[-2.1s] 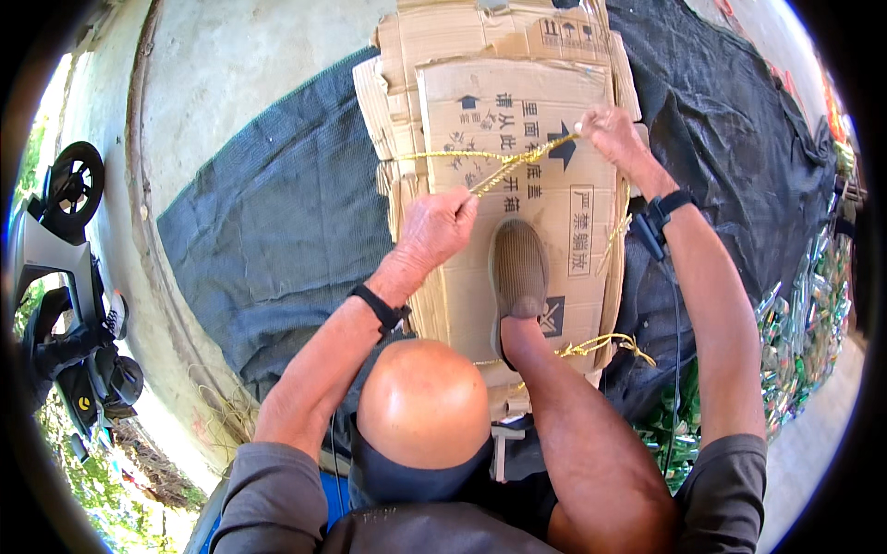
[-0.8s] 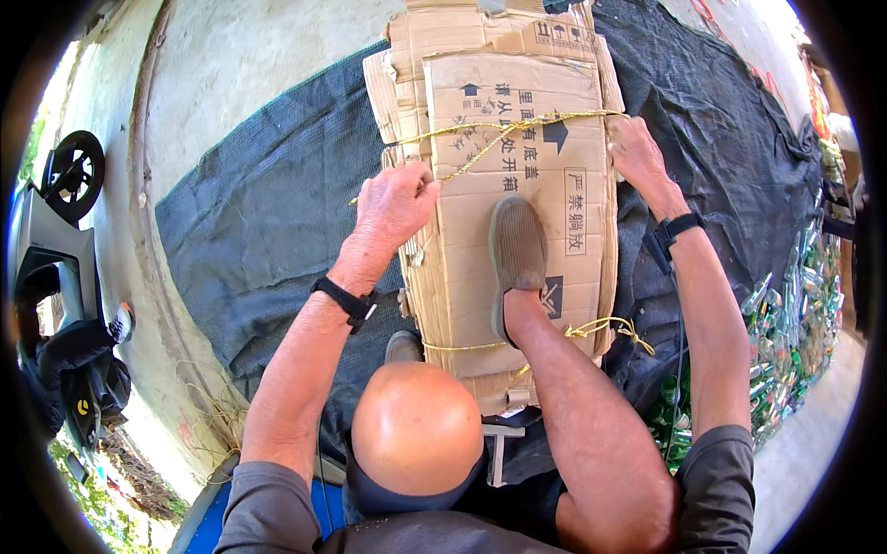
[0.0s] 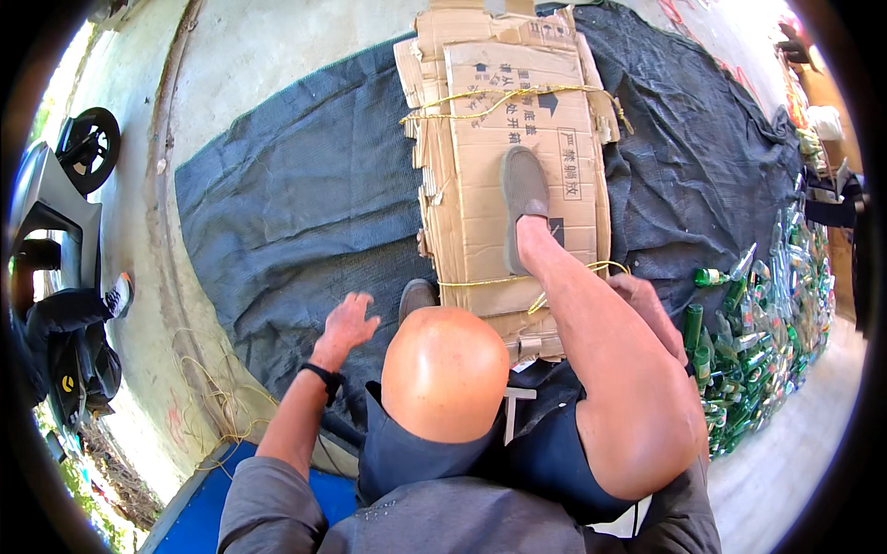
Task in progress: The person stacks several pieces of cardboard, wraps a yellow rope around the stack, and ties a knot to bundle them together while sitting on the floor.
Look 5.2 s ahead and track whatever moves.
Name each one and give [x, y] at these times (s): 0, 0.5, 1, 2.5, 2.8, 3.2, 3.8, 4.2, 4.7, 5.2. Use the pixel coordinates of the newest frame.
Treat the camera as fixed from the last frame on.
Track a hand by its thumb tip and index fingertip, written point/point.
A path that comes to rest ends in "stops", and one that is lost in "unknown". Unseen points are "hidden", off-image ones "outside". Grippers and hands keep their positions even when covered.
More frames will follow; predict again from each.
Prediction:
left hand: [377, 321]/[369, 301] [371, 387]/[375, 377] [352, 363]/[362, 349] [468, 417]/[439, 374] [465, 408]/[434, 361] [474, 395]/[445, 351] [482, 389]/[463, 341] [478, 385]/[466, 337] [462, 379]/[449, 327] [470, 384]/[467, 324]
right hand: [608, 299]/[604, 288] [620, 388]/[610, 376] [679, 421]/[679, 398] [632, 466]/[678, 419] [637, 468]/[680, 430] [674, 510]/[716, 477] [711, 417]/[725, 396] [692, 415]/[705, 388] [512, 292]/[511, 282] [529, 273]/[523, 267]

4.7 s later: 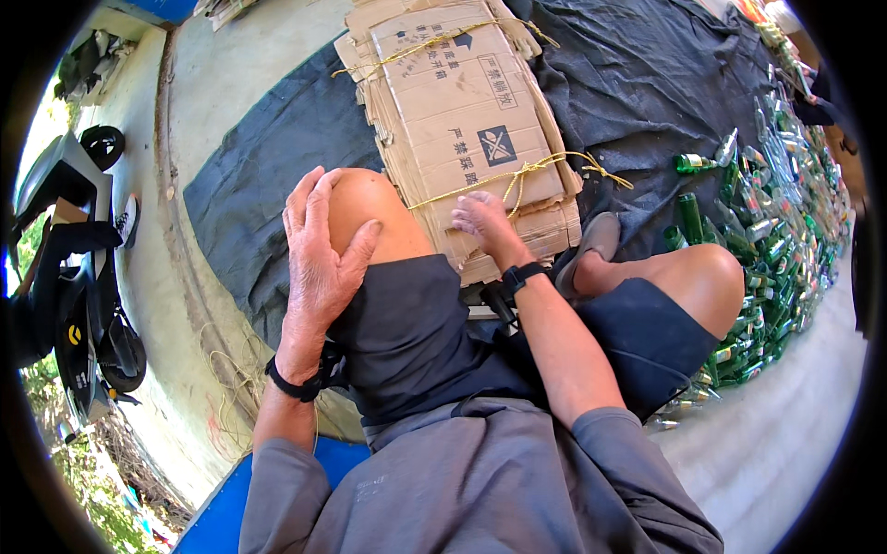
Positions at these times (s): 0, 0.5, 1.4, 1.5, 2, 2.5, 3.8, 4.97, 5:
bundle of flattened cardboard: [457, 118] [457, 118] [467, 107] [471, 99] [514, 79] [515, 79] [502, 70] [501, 118] [503, 119]
yellow rope: [432, 42] [432, 42] [431, 36] [430, 30] [440, 23] [465, 40] [467, 39] [447, 104] [449, 106]
left hand: [367, 225]/[337, 176] [370, 224]/[347, 169] [376, 236]/[347, 178] [372, 236]/[346, 178] [369, 241]/[340, 184] [358, 241]/[331, 185] [324, 258]/[292, 209] [330, 251]/[309, 201] [331, 251]/[309, 201]
right hand: [458, 197]/[462, 194] [478, 183]/[480, 185] [495, 151]/[499, 152] [506, 137]/[509, 138] [584, 98]/[585, 107] [611, 112]/[611, 110] [439, 53]/[442, 57] [505, 168]/[506, 168] [503, 161]/[505, 162]

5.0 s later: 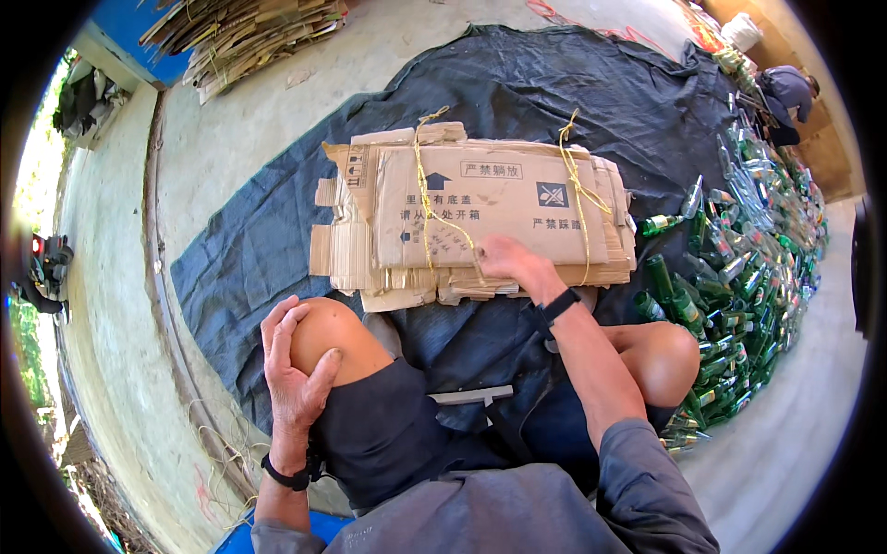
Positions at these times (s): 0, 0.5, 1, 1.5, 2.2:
left hand: [330, 356]/[308, 310] [339, 353]/[315, 310] [343, 352]/[314, 314] [349, 354]/[316, 317] [351, 353]/[319, 316]
right hand: [481, 257]/[483, 257] outside outside [659, 332]/[655, 315] [756, 309]/[755, 287]

